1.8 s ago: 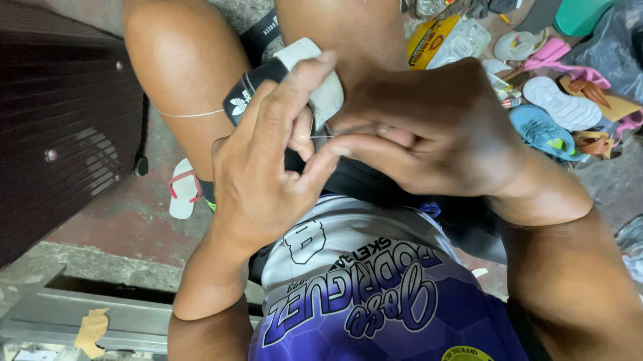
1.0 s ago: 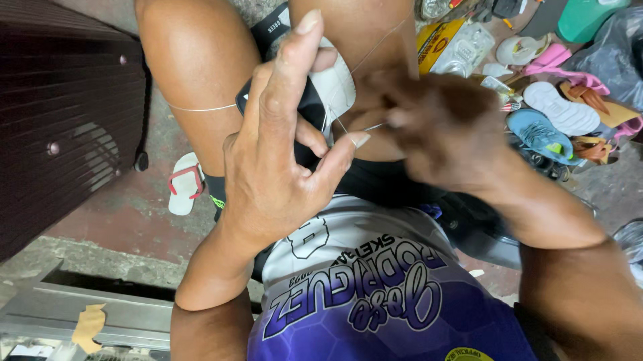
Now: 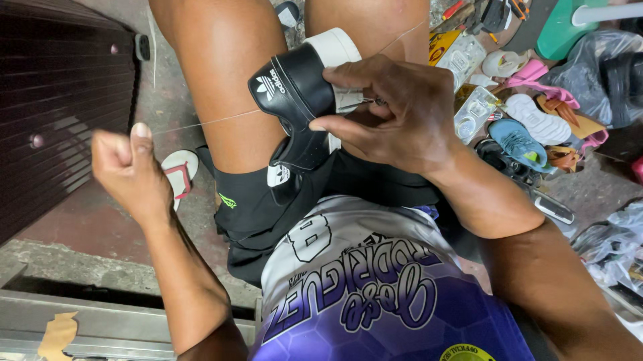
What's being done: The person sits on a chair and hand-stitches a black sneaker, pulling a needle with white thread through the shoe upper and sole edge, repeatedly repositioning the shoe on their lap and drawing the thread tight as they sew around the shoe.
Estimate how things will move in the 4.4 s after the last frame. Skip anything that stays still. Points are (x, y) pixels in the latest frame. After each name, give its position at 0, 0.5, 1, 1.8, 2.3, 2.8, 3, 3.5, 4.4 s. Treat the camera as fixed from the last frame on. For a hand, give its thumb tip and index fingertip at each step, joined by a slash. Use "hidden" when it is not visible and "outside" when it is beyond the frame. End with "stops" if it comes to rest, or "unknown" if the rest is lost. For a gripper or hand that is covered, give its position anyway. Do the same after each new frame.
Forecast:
black sneaker with white sole: (299, 98) (310, 103) (300, 103) (306, 102) (301, 83) (288, 107) (285, 101) (291, 102) (307, 82)
stitching awl with wooden handle: (370, 100) (426, 109) (408, 103) (426, 66) (371, 9) (358, 69) (356, 67) hidden hidden
white thread: (206, 122) (374, 106) (363, 110) (224, 92) (215, 78) (215, 94) (215, 90) (206, 92) (392, 39)
left hand: (139, 121)/(129, 152) (283, 122)/(284, 80) (278, 112)/(269, 83) (286, 116)/(280, 108) (292, 112)/(287, 83) (287, 124)/(271, 136) (287, 100)/(283, 73) (281, 128)/(266, 131) (301, 101)/(305, 65)
right hand: (316, 124)/(337, 77) (397, 148)/(392, 33) (372, 118)/(386, 108) (408, 78)/(404, 96) (304, 6)/(333, 34) (307, 72)/(341, 90) (307, 73)/(341, 91) outside/(368, 16) (599, 1)/outside

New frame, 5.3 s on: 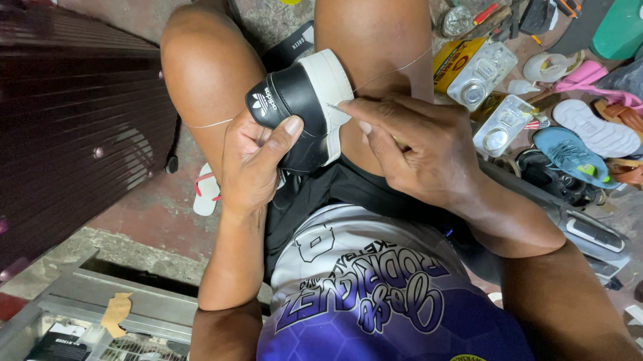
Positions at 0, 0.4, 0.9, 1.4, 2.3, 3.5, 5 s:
black sneaker with white sole: (301, 108) (304, 105) (317, 98) (309, 89) (312, 125) (324, 110) (306, 105)
stitching awl with wooden handle: (342, 110) (343, 106) (345, 102) (371, 99) (416, 96) hidden (383, 102)
white thread: (392, 72) (393, 69) (228, 124) (228, 116) (266, 162) (214, 134) (315, 121)
left hand: (296, 122)/(303, 92) (303, 126)/(305, 101) (327, 125)/(329, 112) (322, 116)/(319, 126) (206, 173)/(227, 180) (321, 131)/(321, 133) (289, 123)/(282, 80)
right hand: (369, 125)/(350, 105) (377, 126)/(352, 98) (391, 150)/(350, 90) (335, 114)/(330, 97) (393, 100)/(394, 98) (365, 133)/(373, 114) (355, 135)/(363, 91)

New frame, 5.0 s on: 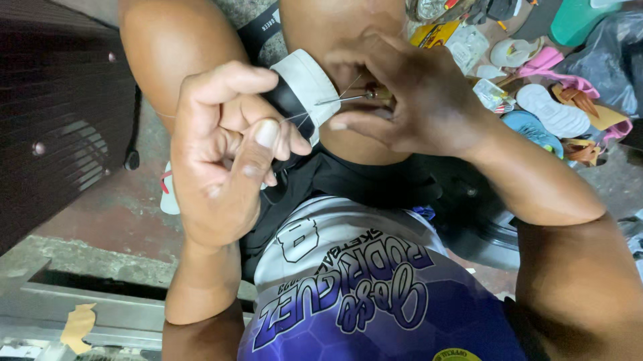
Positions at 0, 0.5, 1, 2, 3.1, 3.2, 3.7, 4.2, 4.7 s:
black sneaker with white sole: (293, 98) (306, 100) (285, 111) (271, 102) (265, 109) (265, 107) (254, 97) (225, 85) (270, 92)
stitching awl with wooden handle: (368, 94) hidden hidden (330, 99) (384, 81) (386, 63) (301, 129) (246, 82) (360, 76)
white thread: (301, 114) (330, 137) (316, 134) (192, 142) (335, 99) (340, 93) (313, 30) outside (366, 41)
left hand: (277, 117)/(268, 71) (344, 147)/(292, 55) (332, 146)/(261, 50) (123, 145)/(129, 188) (218, 148)/(211, 159) (228, 146)/(225, 138) (266, 134)/(241, 152) (243, 121)/(216, 157) (276, 122)/(279, 124)
right hand: (340, 128)/(347, 83) (337, 109)/(344, 95) (457, 38)/outside (291, 131)/(298, 72) (344, 95)/(361, 101) (356, 83)/(364, 97) (254, 130)/(284, 131) (215, 75)/(242, 79) outside/(456, 6)

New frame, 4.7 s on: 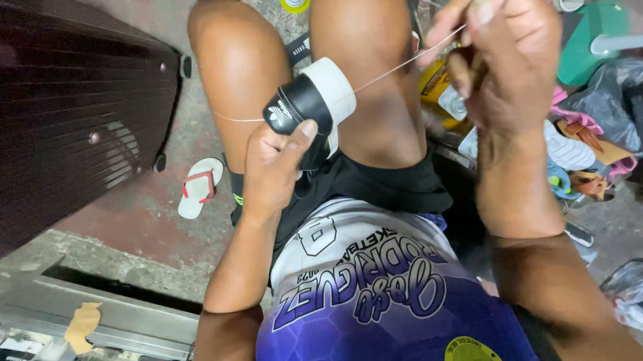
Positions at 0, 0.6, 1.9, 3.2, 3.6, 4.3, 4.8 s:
black sneaker with white sole: (309, 105) (326, 89) (334, 84) (330, 102) stops
stitching awl with wooden handle: (391, 94) (492, 96) (378, 90) (429, 88) (438, 79) (370, 104) (368, 103)
white thread: (397, 68) (404, 82) (252, 107) (260, 123) (259, 139) (238, 129) (234, 126)
left hand: (313, 130)/(313, 133) (325, 104)/(332, 78) (338, 110)/(341, 102) (229, 134)/(205, 118) (207, 158)/(218, 164) (338, 125)/(348, 117) (335, 125)/(346, 116)
right hand: (486, 6)/(471, 46) (472, 82)/(457, 67) (411, 115)/(389, 86) (406, 89)/(407, 85) (411, 83)/(415, 83) (383, 112)/(380, 102) (382, 111)/(377, 101)

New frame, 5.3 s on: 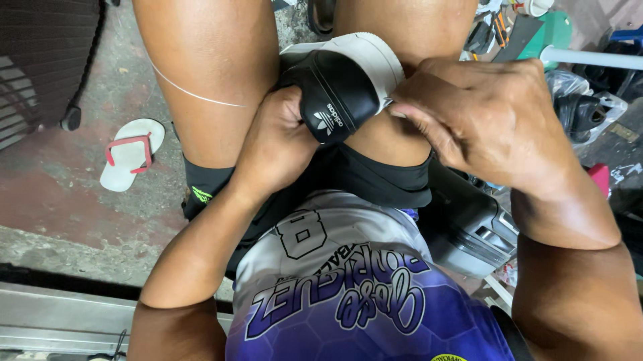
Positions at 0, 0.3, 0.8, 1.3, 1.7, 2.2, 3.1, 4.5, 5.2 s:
black sneaker with white sole: (337, 88) (341, 87) (337, 87) (357, 83) (377, 83) (374, 94) (369, 96) (323, 96) (319, 95)
stitching awl with wooden handle: (389, 102) (425, 94) (482, 82) (448, 114) (418, 141) (484, 129) hidden (388, 97) (396, 68)
white thread: (201, 97) (207, 97) (421, 89) (407, 107) (377, 105) (407, 122) (368, 136) (172, 104) (386, 84)
left hand: (338, 119)/(340, 123) (336, 115)/(330, 118) (325, 116)/(331, 122) (387, 147)/(385, 127) (362, 103)/(359, 105) (340, 108)/(329, 51) (405, 157)/(369, 23) (80, 85)/(65, 122) (275, 114)/(252, 140)
right hand: (407, 114)/(407, 100) (403, 108)/(407, 90) (448, 110)/(511, 82) (435, 127)/(490, 115) (399, 159)/(423, 107) (440, 152)/(449, 143) (562, 64)/(568, 44) (332, 136)/(363, 70) (392, 92)/(396, 59)

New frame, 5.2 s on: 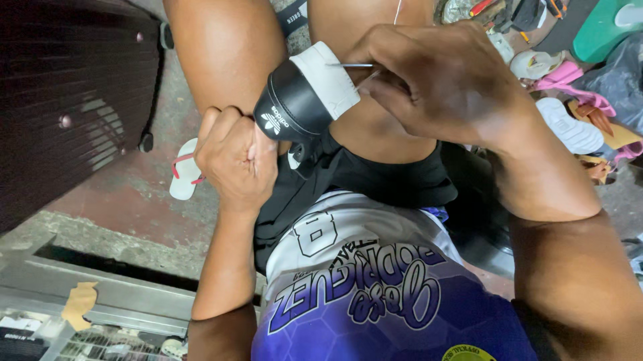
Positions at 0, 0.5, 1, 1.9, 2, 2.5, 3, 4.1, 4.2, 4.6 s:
black sneaker with white sole: (303, 100) (303, 101) (297, 104) (302, 94) (306, 88) (299, 70) (321, 60) (332, 68) (336, 70) (325, 71)
stitching awl with wooden handle: (370, 66) (431, 58) (346, 123) (431, 63) (441, 55) (442, 79) (442, 100) (382, 81) (386, 82) (361, 78)
white thread: (366, 82) (379, 85) (352, 34) outside (382, 38) (392, 10) (428, 14) (235, 102) (240, 101) (235, 106)
left hand: (270, 121)/(253, 146) (261, 140)/(255, 130) (289, 132)/(256, 156) (295, 139)/(298, 121) (298, 113)/(311, 111) (272, 59)/(296, 56) (309, 71)/(328, 47) (333, 99)/(341, 84) (341, 99)/(346, 88) (343, 97)/(339, 88)
right hand: (372, 89)/(366, 58) (407, 69)/(412, 90) (309, 129)/(329, 135) (369, 24)/(376, 38) outside/(436, 24) outside (411, 85)/(391, 60) (418, 112)/(395, 79) (421, 122)/(403, 81) (389, 122)/(370, 85)

